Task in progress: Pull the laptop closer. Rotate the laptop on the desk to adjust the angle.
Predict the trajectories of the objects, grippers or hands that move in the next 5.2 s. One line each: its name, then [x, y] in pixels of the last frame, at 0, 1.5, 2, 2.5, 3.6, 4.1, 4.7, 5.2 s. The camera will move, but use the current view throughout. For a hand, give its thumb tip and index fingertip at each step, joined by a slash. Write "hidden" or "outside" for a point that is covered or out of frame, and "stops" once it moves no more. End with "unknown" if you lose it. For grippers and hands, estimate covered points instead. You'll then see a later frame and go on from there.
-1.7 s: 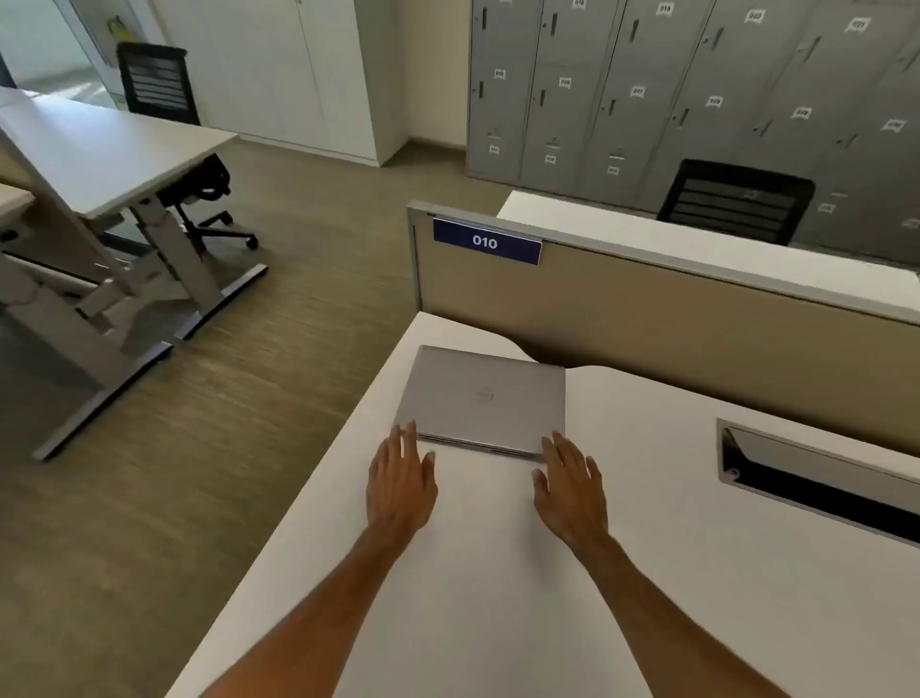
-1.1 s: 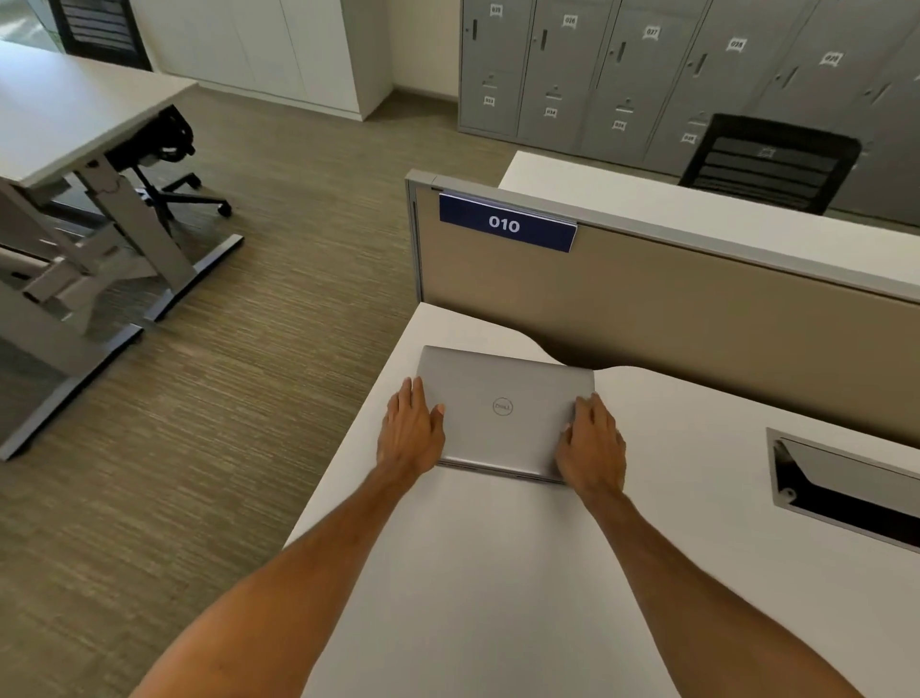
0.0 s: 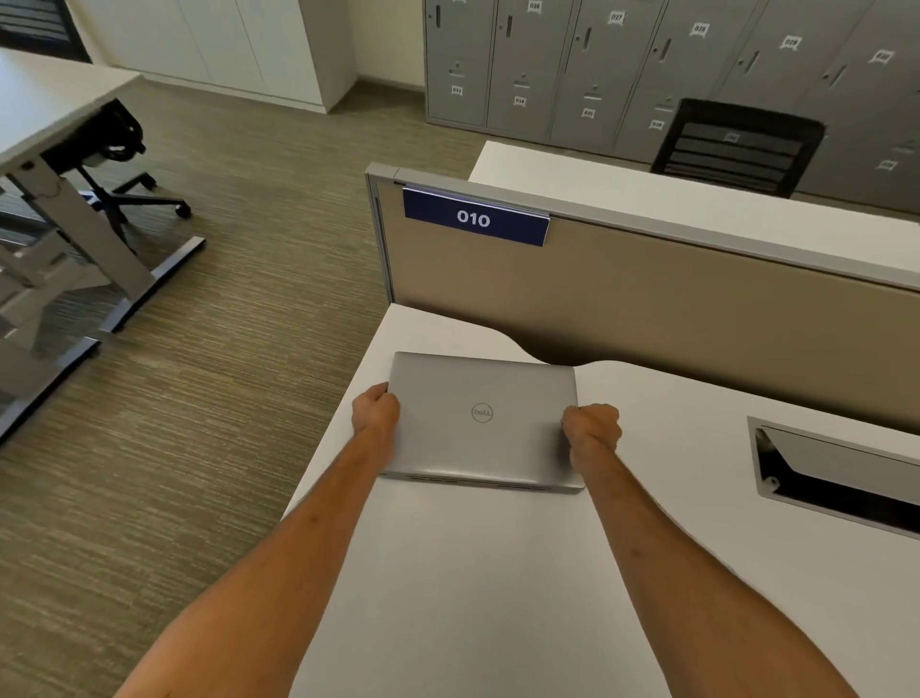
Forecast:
closed silver Dell laptop: [482, 414] [545, 493] [652, 584] [787, 666] outside outside outside outside
left hand: [391, 410]/[406, 393] [456, 488]/[433, 449] [558, 582]/[527, 530] [639, 605]/[652, 598] outside outside outside outside
right hand: [571, 414]/[586, 419] [644, 515]/[657, 510] [774, 620]/[789, 609] outside/[913, 687] outside outside outside outside

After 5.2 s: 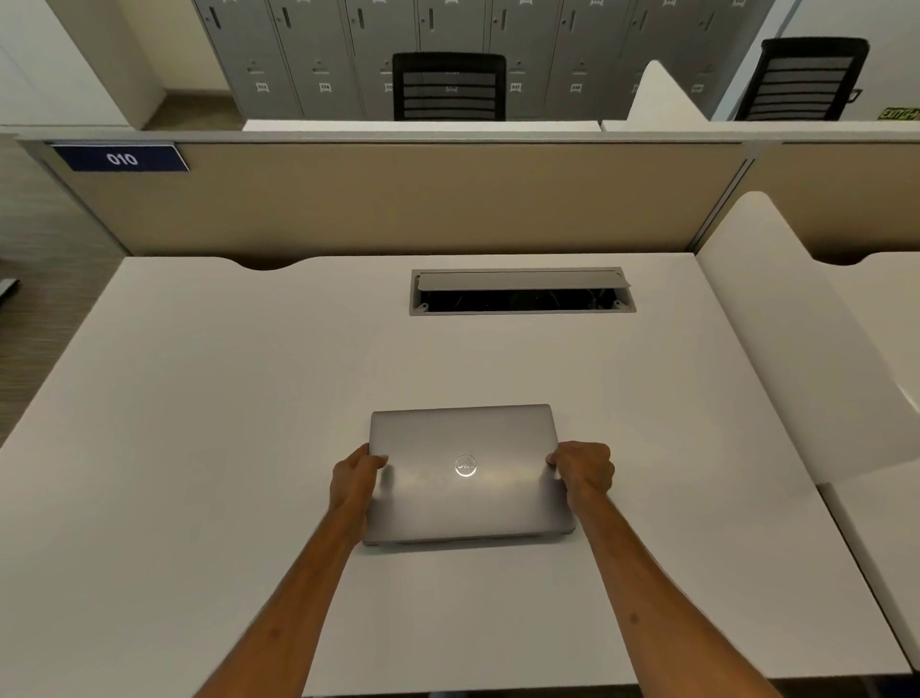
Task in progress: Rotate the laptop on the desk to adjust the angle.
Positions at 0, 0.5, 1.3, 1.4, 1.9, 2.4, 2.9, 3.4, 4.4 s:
left hand: [385, 461]/[390, 452] [373, 479]/[382, 480] [405, 530]/[405, 524] [406, 529]/[405, 522] [400, 527]/[396, 528] [351, 510]/[329, 494] [430, 443]/[424, 424] [423, 433]/[433, 431] [412, 476]/[418, 470]
right hand: [551, 465]/[554, 463] [540, 438]/[548, 433] [506, 407]/[507, 402] [507, 407]/[509, 402] [512, 408]/[500, 402] [521, 476]/[544, 452] [525, 510]/[540, 496] [521, 494]/[516, 507] [512, 435]/[516, 436]

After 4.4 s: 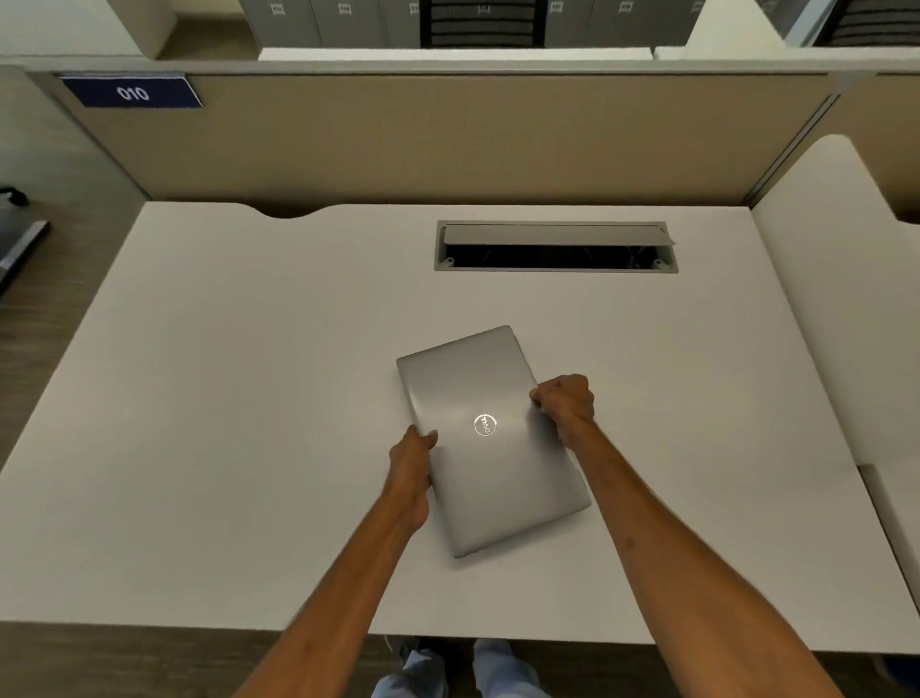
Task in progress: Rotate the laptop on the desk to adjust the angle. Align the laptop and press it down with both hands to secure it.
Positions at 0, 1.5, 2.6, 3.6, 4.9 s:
closed silver Dell laptop: [486, 427] [482, 437] [482, 437] [480, 448] [480, 447]
left hand: [435, 437]/[442, 431] [412, 394]/[403, 369] [411, 384]/[415, 391] [388, 413]/[387, 424] [422, 443]/[389, 407]
right hand: [538, 399]/[542, 400] [558, 469]/[586, 451] [577, 469]/[582, 458] [574, 445]/[574, 437] [568, 446]/[580, 426]

